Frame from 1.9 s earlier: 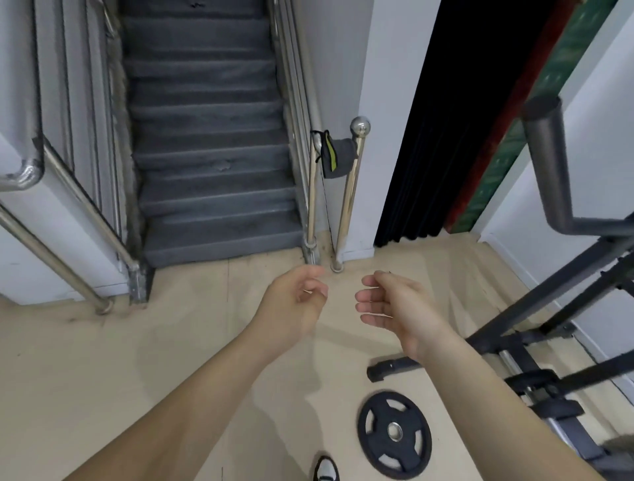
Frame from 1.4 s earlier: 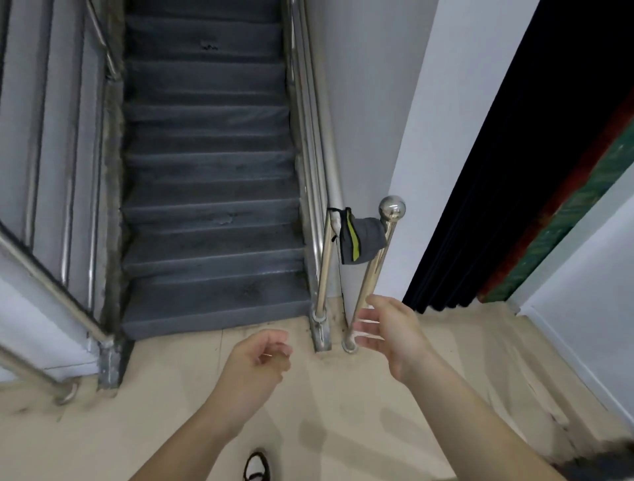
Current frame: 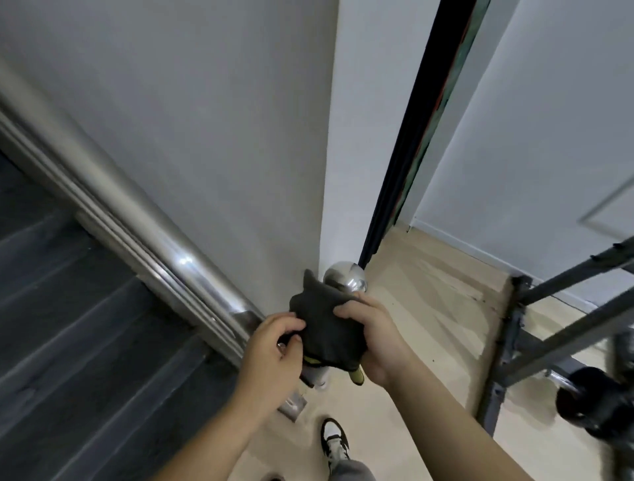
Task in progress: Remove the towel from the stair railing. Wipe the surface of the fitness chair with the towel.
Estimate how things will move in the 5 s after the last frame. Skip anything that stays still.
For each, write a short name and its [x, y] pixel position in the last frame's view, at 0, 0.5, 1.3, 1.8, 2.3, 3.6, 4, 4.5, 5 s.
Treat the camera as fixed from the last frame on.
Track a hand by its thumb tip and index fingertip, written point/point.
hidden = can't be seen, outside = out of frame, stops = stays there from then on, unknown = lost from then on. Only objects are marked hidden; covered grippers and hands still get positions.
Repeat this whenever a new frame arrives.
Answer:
gray and green towel: [327, 325] outside hidden hidden hidden hidden outside outside outside
left hand: [294, 337]/[306, 325] outside unknown
right hand: [336, 314]/[326, 304] outside unknown

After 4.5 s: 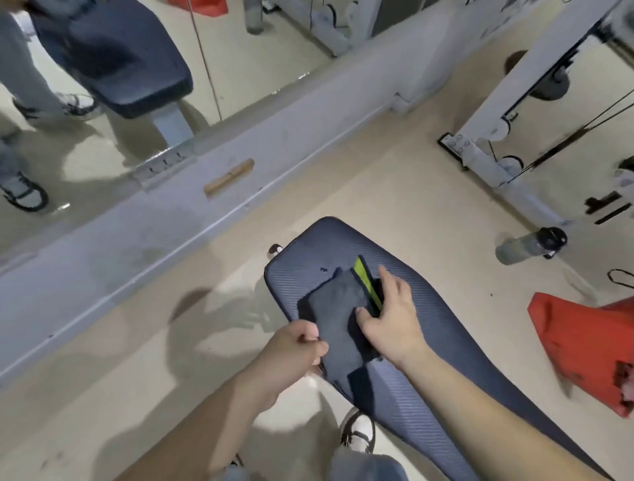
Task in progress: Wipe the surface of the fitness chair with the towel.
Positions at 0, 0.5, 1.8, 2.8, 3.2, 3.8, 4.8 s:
gray and green towel: [343, 325] [325, 280] [352, 261] [328, 256] [318, 309] [362, 313] [378, 318]
left hand: [322, 348]/[316, 348] [290, 303]/[297, 298] [298, 335]/[293, 319] [278, 326]/[285, 305] [275, 328]/[280, 308] [306, 345]/[311, 335] [397, 340]/[388, 303]
right hand: [359, 309]/[375, 269] [319, 300]/[310, 283] [333, 270]/[342, 247] [308, 265]/[315, 242] [302, 328]/[302, 301] [343, 319]/[350, 294] [460, 371]/[450, 355]

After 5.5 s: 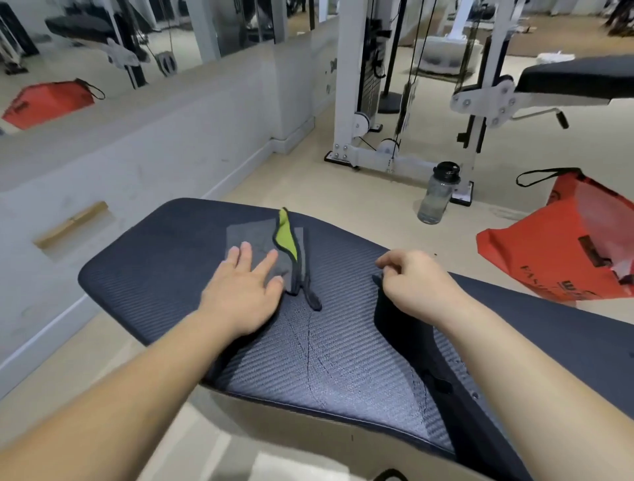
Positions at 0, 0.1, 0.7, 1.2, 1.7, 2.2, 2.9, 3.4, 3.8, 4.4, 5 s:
gray and green towel: [267, 260] [290, 274] [287, 323] [268, 330] [330, 323] [352, 333] [520, 394] [470, 411] [422, 380] [518, 392] [576, 390]
left hand: [280, 275]/[273, 247] [311, 296]/[302, 260] [305, 358]/[297, 308] [290, 359]/[274, 317] [346, 353]/[338, 309] [382, 364]/[367, 317] [538, 446]/[532, 394] [482, 464]/[477, 410] [458, 421]/[437, 371] [481, 366]/[500, 359] [445, 354]/[449, 346]
right hand: [391, 269]/[375, 264] [390, 270]/[374, 268] [344, 279]/[341, 283] [343, 296]/[340, 296] [409, 312]/[404, 301] [540, 350]/[525, 342] [584, 338]/[549, 323] [531, 341]/[516, 338] [509, 352]/[499, 350] [514, 397]/[502, 357] [532, 397]/[555, 363]

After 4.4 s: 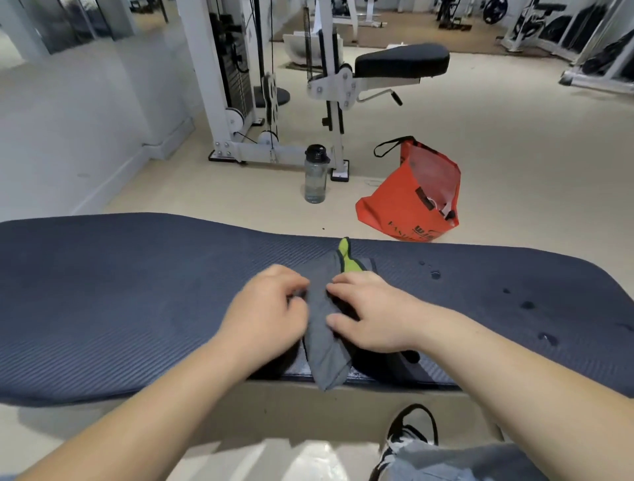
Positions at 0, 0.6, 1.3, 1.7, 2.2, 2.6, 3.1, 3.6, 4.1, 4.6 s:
gray and green towel: [335, 312] [373, 297] [391, 300] [424, 301] [466, 304] [482, 291] [596, 326] outside outside [592, 303]
left hand: [296, 299]/[314, 290] [272, 300]/[282, 293] [346, 320]/[358, 302] [444, 331]/[431, 287] [499, 336]/[476, 316] [517, 315]/[496, 302] outside/[615, 342] outside outside [618, 342]/[612, 308]
right hand: [325, 316]/[327, 290] [339, 311]/[366, 284] [381, 314]/[387, 273] [429, 295]/[418, 272] [561, 291]/[544, 283] outside/[622, 326] outside outside outside outside

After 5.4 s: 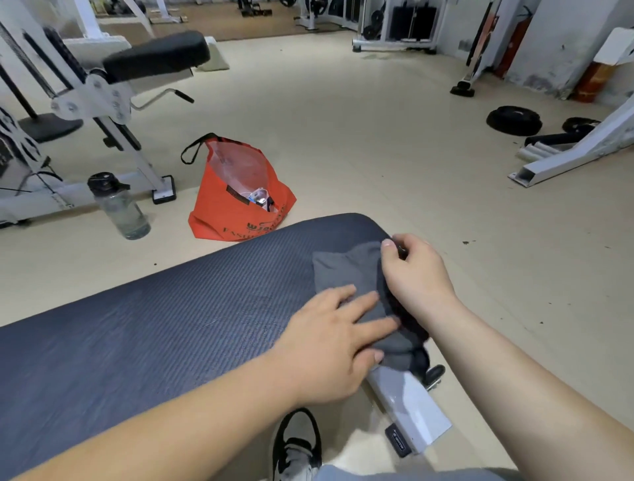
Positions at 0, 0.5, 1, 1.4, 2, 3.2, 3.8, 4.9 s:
gray and green towel: [369, 303] [284, 334] [177, 375] [189, 335] [81, 434] [155, 348] [172, 319] outside
left hand: [378, 348]/[392, 316] [276, 383]/[297, 343] [140, 440]/[174, 388] outside/[11, 421] outside/[29, 405] [30, 402]/[60, 378] [9, 403]/[41, 379] outside
right hand: [388, 240]/[382, 248] [299, 267]/[299, 268] [150, 384]/[160, 334] [149, 353]/[156, 308] outside/[102, 371] [108, 377]/[153, 301] [108, 338]/[173, 277] outside

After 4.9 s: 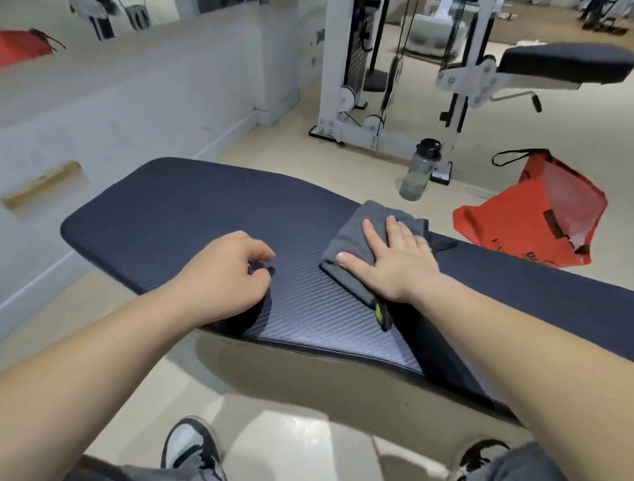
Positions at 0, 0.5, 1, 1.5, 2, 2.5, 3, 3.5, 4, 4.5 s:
gray and green towel: [374, 254] [302, 275] [313, 274] [274, 232] [207, 203] [106, 204] [218, 190] [146, 208] [125, 186] [79, 238]
left hand: [260, 267]/[275, 261] [235, 257]/[253, 252] [216, 265]/[239, 261] [131, 267]/[152, 261] [75, 258]/[93, 240] [33, 251]/[42, 220] [88, 236]/[102, 211] [73, 234]/[84, 211] [19, 269]/[30, 244] [19, 280]/[27, 255]
right hand: [337, 255]/[366, 220] [267, 291]/[292, 236] [266, 304]/[298, 246] [217, 240]/[264, 205] [152, 203]/[201, 177] [38, 217]/[88, 180] [172, 193]/[217, 167] [99, 225]/[140, 186] [73, 207]/[109, 202] [94, 290]/[89, 273]

